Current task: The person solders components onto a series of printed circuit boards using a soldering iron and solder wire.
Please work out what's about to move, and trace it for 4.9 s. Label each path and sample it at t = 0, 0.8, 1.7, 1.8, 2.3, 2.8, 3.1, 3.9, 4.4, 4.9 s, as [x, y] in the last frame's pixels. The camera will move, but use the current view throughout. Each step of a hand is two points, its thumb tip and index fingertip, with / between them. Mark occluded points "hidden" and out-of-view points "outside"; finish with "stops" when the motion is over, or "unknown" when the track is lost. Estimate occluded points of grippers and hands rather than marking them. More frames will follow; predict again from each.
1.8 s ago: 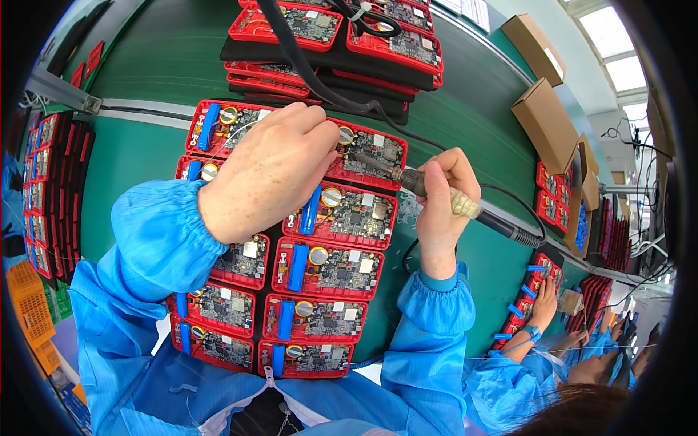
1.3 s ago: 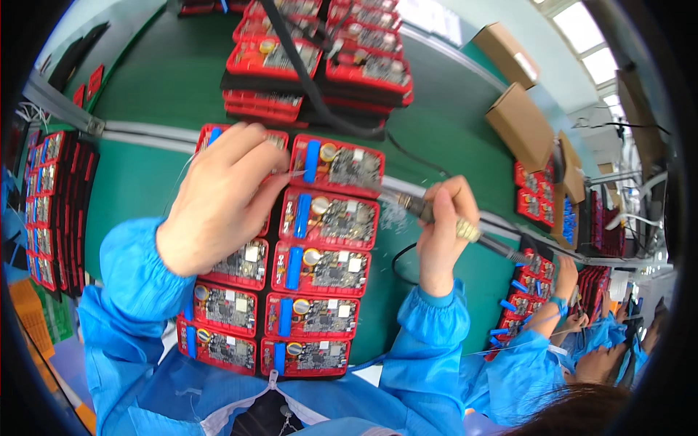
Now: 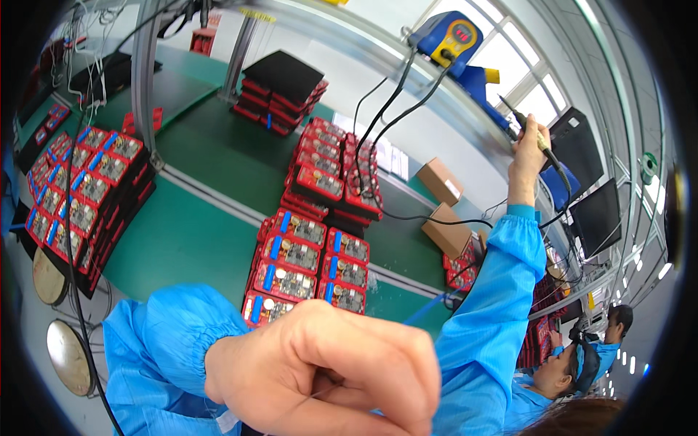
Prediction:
soldering iron: [539, 140] [533, 190] [325, 247] [319, 241] [300, 226] [309, 229] [316, 233] [294, 238] [455, 279] [462, 277]
left hand: outside [304, 256]/[290, 274] [289, 233]/[284, 226] [287, 234]/[280, 227] [282, 233]/[276, 228] [290, 239]/[287, 230] [294, 237]/[295, 230] [270, 228]/[272, 225] [280, 234]/[277, 234] [287, 233]/[283, 233]
right hand: [531, 115]/[525, 123] [532, 169]/[529, 174] [316, 257]/[306, 241] [311, 250]/[302, 236] [297, 237]/[289, 224] [298, 230]/[298, 222] [310, 238]/[305, 229] [288, 243]/[291, 239] [433, 261]/[449, 264] [476, 279]/[467, 263]

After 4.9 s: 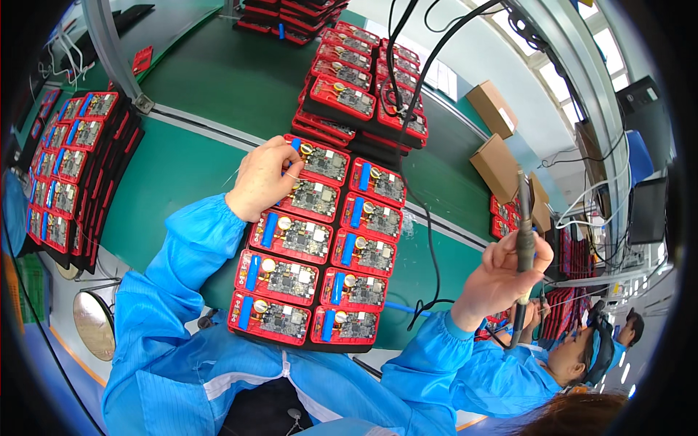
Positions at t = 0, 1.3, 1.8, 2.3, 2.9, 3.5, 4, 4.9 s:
soldering iron: [525, 262] [365, 197] [363, 199] [364, 200] [367, 214] [327, 208] [510, 242] [360, 234]
thin silver solder wire: [292, 177] [293, 178] [293, 179] [293, 178] [269, 208] [274, 221] [281, 216] [284, 216]
left hand: [298, 165]/[294, 165] [297, 167]/[293, 165] [297, 166]/[293, 164] [299, 166]/[293, 164] [285, 190]/[283, 184] [287, 205]/[288, 201] [288, 202]/[286, 197] [285, 204]/[282, 201]
right hand: [544, 277]/[533, 239] [341, 177]/[352, 182] [339, 179]/[351, 183] [339, 179]/[350, 183] [334, 218]/[340, 185] [323, 218]/[313, 205] [521, 256]/[520, 213] [335, 221]/[347, 216]

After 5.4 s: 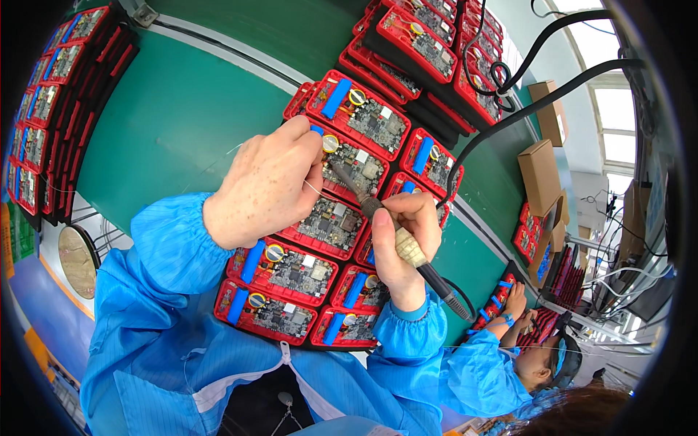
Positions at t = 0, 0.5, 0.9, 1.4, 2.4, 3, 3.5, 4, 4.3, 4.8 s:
soldering iron: [401, 239] [401, 238] [403, 239] [430, 255] [331, 227] [384, 248] [527, 340] [396, 300] [380, 285] [376, 284]
thin silver solder wire: [310, 185] [306, 185] [306, 185] [306, 182] [273, 242] [268, 242] [276, 230] [280, 233] [278, 236] [285, 234]
left hand: [307, 168]/[305, 164] [308, 168]/[305, 164] [306, 167]/[305, 164] [309, 168]/[307, 163] [291, 221]/[292, 210] [291, 220]/[291, 214] [293, 218]/[288, 213] stops
right hand: [375, 212]/[391, 208] [374, 210]/[390, 206] [373, 210]/[389, 207] [404, 244]/[427, 224] [321, 238]/[308, 224] [362, 256]/[361, 246] [533, 367]/[551, 312] [368, 280]/[392, 270] [349, 263]/[369, 259] [345, 264]/[367, 258]

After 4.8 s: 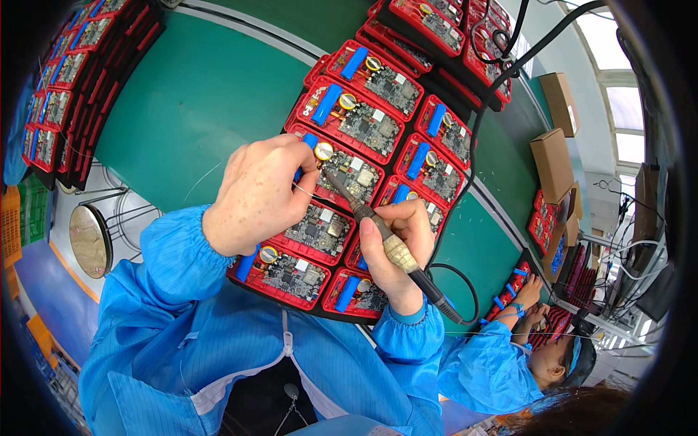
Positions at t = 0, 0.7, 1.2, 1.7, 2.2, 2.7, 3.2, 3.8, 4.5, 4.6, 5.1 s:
soldering iron: [392, 243] [414, 254] [383, 256] [330, 234] [484, 310] [466, 326] [369, 287] [366, 289] [375, 295] [384, 298] [346, 286]
thin silver solder wire: [301, 189] [302, 191] [256, 246] [260, 253] [268, 250] [271, 249] [273, 249] [274, 250] [274, 251] [273, 250] [242, 303]
left hand: [310, 175]/[303, 171] [309, 173]/[304, 169] [277, 223]/[279, 211] [283, 236]/[280, 227] [281, 226]/[277, 224] [283, 228]/[278, 226] [279, 227]/[273, 227] [279, 227]/[273, 227] [278, 230]/[273, 231] [279, 228]/[271, 230] [260, 281]/[257, 270]
right hand: [361, 220]/[382, 215] [386, 231]/[409, 222] [348, 248]/[352, 227] [317, 243]/[304, 228] [461, 274]/[481, 279] [461, 339]/[485, 300] [336, 269]/[358, 261] [334, 273]/[358, 262] [343, 276]/[368, 266] [354, 279]/[380, 269] [316, 286]/[313, 276]

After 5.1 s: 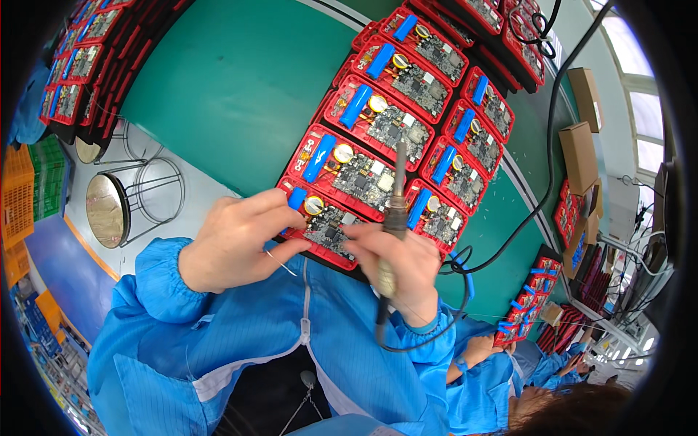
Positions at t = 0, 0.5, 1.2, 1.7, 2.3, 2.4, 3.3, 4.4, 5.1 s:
soldering iron: [390, 245] [337, 253] [553, 286] [526, 300] [406, 288] [400, 289] [386, 297] [567, 269] [559, 207]
thin silver solder wire: [277, 261] hidden hidden hidden [284, 253] [286, 254] [292, 260] [463, 131] [414, 63]
left hand: [299, 238]/[298, 224] [288, 235]/[295, 228] [306, 238]/[306, 231] [309, 235]/[309, 229] [317, 258]/[314, 253] [317, 256]/[314, 252] [308, 241]/[308, 237] [467, 130]/[468, 123] [472, 118]/[470, 112]
right hand: [357, 246]/[358, 232] [326, 254]/[314, 241] [564, 249]/[571, 248] [532, 335]/[542, 264] [383, 268]/[404, 261] [373, 271]/[396, 264] [355, 280]/[379, 268] [575, 252]/[578, 253] [558, 182]/[571, 175]

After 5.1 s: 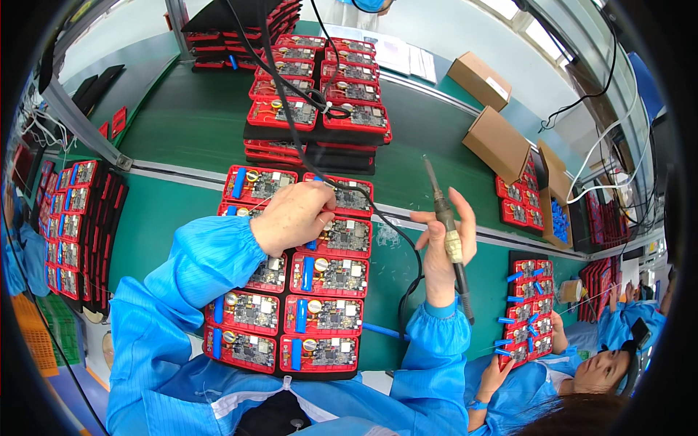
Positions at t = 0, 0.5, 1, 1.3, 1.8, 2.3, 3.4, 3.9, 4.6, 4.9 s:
soldering iron: [450, 238] [399, 213] [366, 204] [345, 212] [344, 208] [391, 203] [401, 223] [393, 226] [400, 226] [430, 226]
thin silver solder wire: [262, 203] [261, 202] [267, 192] [308, 221] [303, 206] hidden [323, 208] [325, 211] [321, 210] [310, 218]
left hand: [332, 214]/[329, 209] [328, 211]/[324, 206] [331, 203]/[326, 204] [319, 215]/[318, 211] [314, 194]/[310, 193] [327, 198]/[323, 198] [319, 206]/[317, 202] [318, 201]/[314, 202] stops
right hand: [431, 218]/[450, 197] [379, 200]/[385, 193] [353, 207]/[353, 198] [341, 214]/[339, 201] [339, 206]/[339, 191] [382, 199]/[384, 188] [379, 205]/[386, 208] [369, 208]/[377, 211] [376, 206]/[384, 209] [410, 205]/[421, 203]

